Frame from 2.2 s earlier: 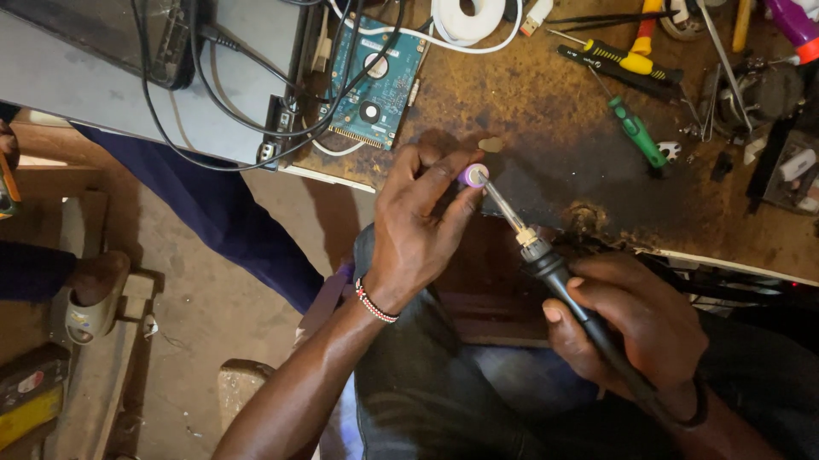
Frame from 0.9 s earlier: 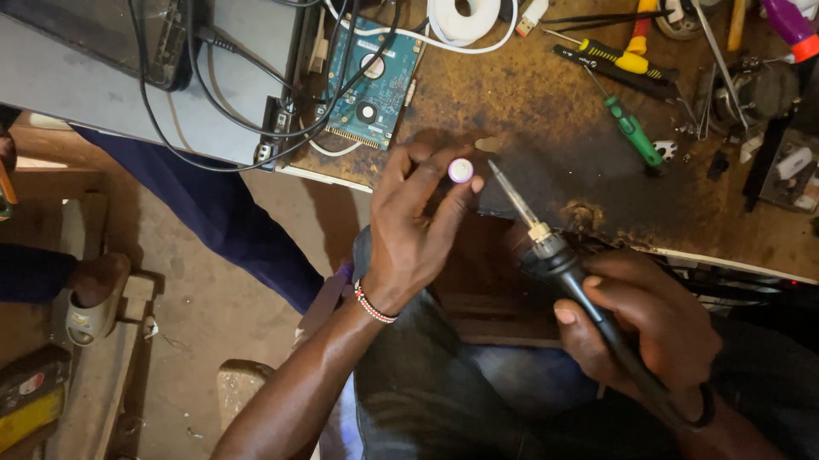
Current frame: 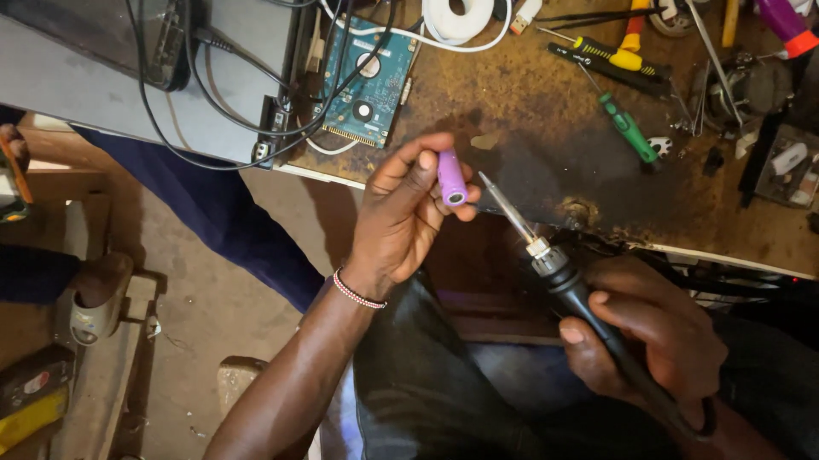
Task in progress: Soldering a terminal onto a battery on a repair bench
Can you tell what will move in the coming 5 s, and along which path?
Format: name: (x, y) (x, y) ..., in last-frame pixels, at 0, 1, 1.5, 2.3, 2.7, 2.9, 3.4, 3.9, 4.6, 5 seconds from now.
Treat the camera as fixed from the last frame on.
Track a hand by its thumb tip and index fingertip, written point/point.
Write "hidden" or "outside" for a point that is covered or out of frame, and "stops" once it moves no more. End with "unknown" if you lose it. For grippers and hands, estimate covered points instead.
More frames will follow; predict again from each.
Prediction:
purple cylindrical battery: (452, 179) (448, 161) (461, 174) (457, 184) (454, 189) (453, 191) (458, 194) (461, 190) (471, 180) (473, 177)
black-handled soldering iron: (573, 293) (579, 289) (577, 290) (579, 290) (575, 290) (575, 290) (573, 291) (571, 290) (572, 287) (584, 280)
left hand: (432, 165)/(450, 141) (442, 174)/(473, 149) (454, 184)/(480, 168) (464, 191)/(462, 167) (461, 195)/(462, 174) (459, 195)/(461, 169) (452, 210)/(462, 167) (458, 204)/(461, 162) (476, 196)/(472, 146) (474, 193)/(484, 164)
right hand: (571, 328)/(598, 300) (579, 323)/(610, 299) (575, 326)/(604, 299) (576, 328)/(605, 297) (573, 326)/(604, 299) (573, 324)/(602, 299) (572, 326)/(601, 300) (571, 327)/(598, 298) (570, 323)/(598, 296) (588, 324)/(595, 282)

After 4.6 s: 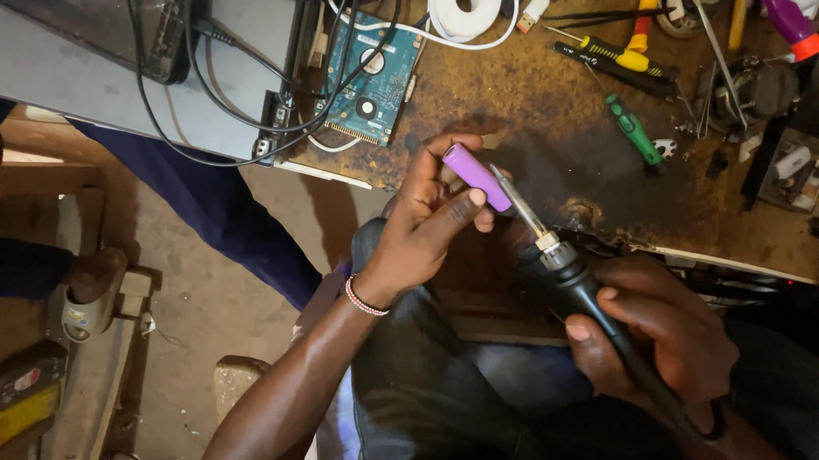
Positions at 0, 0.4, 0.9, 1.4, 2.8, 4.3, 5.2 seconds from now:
purple cylindrical battery: (477, 178) (480, 175) (483, 192) stops
left hand: (482, 194)/(479, 144) (481, 192)/(492, 162) (483, 196)/(502, 176) stops
right hand: (578, 325)/(607, 298) (592, 325)/(600, 283) (582, 329)/(589, 297) stops

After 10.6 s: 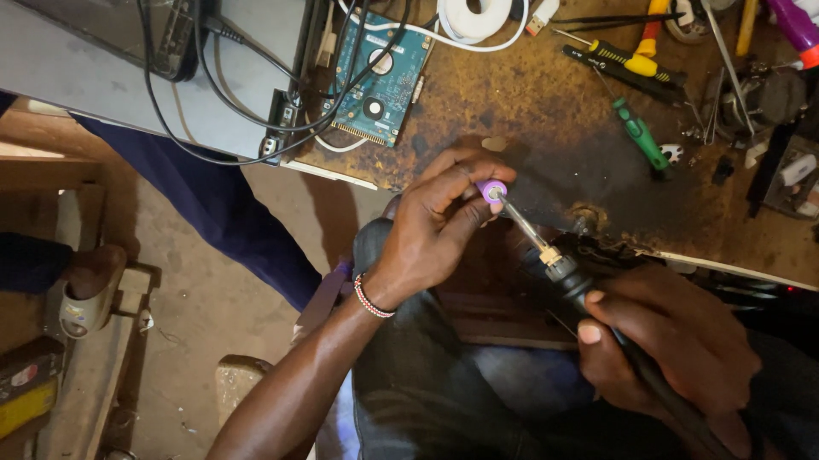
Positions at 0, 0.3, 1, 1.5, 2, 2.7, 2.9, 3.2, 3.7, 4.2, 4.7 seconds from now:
black-handled soldering iron: (585, 299) (585, 300) (584, 300) (586, 299) (583, 298) (581, 299) (585, 297) (584, 300) (580, 301) (603, 297) (603, 294)
left hand: (497, 200)/(513, 177) (497, 200)/(512, 176) (496, 202)/(513, 175) (495, 200)/(511, 177) (494, 199)/(511, 176) (493, 203)/(510, 175) (497, 197)/(511, 176) (496, 200)/(510, 175) (496, 199)/(511, 177) (499, 195)/(508, 180) (460, 169)/(497, 169)
right hand: (583, 326)/(589, 303) (588, 323)/(592, 305) (584, 325)/(591, 304) (585, 324)/(592, 301) (584, 320)/(591, 302) (580, 322)/(590, 303) (583, 318)/(593, 301) (585, 325)/(591, 303) (583, 325)/(590, 303) (606, 325)/(613, 298) (603, 318)/(614, 294)

